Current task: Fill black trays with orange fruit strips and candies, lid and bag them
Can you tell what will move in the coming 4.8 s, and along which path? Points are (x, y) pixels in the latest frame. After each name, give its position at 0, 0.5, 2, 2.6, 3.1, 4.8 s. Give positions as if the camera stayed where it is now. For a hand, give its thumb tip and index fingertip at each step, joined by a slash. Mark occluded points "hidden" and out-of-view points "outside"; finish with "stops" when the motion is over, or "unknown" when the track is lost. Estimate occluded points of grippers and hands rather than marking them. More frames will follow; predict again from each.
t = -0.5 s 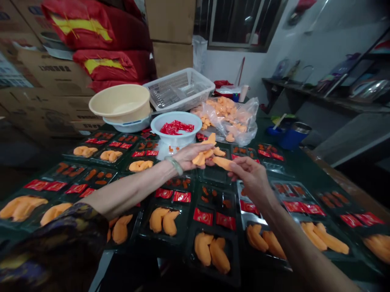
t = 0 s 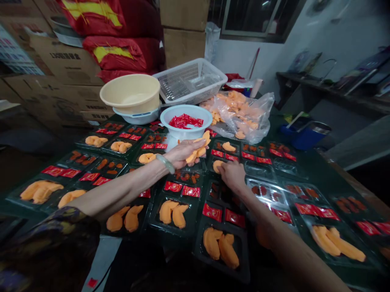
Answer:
handful of orange fruit strips: (199, 149) (201, 166) (155, 155) hidden hidden hidden
orange fruit strip: hidden (218, 156) (180, 167) stops
orange fruit strip: hidden hidden hidden (225, 150) (226, 168) (228, 166)
left hand: (209, 140)/(208, 148) (222, 165)/(221, 159) (154, 142)/(160, 147) (223, 137)/(221, 140) (232, 137)/(230, 136) unknown
right hand: (220, 167)/(222, 171) (226, 155)/(225, 154) (191, 158)/(196, 164) (228, 147)/(227, 145) (231, 162)/(229, 162) unknown

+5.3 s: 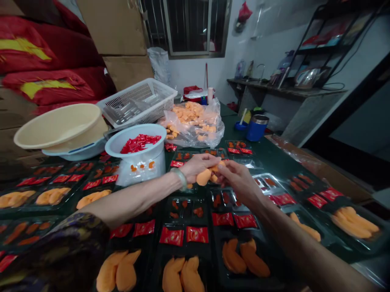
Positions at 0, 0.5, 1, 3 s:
handful of orange fruit strips: (206, 175) (192, 165) (210, 161) (199, 146)
orange fruit strip: hidden (231, 167) hidden (221, 175)
left hand: (221, 157)/(217, 162) (199, 147)/(202, 154) (206, 143)/(213, 149) (204, 140)/(205, 143)
right hand: (217, 166)/(218, 168) (235, 164)/(232, 164) (212, 165)/(213, 159) (246, 152)/(244, 155)

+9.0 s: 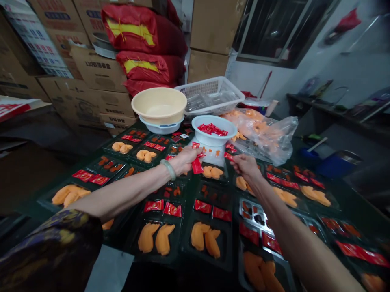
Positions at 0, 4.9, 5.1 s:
left hand: (204, 150)/(204, 152) (200, 127)/(202, 126) (200, 127)/(202, 126)
right hand: (230, 157)/(233, 161) (253, 160)/(249, 156) (231, 135)/(227, 134)

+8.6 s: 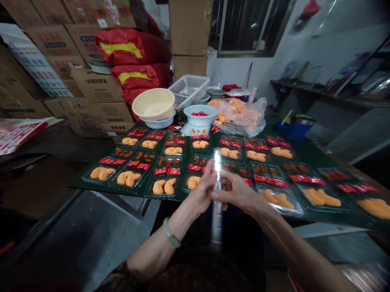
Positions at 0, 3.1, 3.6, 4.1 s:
stack of clear plastic lids: (217, 197) (239, 163) (259, 173) (265, 167)
left hand: (217, 173)/(220, 169) (230, 158)/(230, 153) (245, 164)/(248, 157) (252, 161)/(259, 160)
right hand: (209, 192)/(213, 184) outside unknown

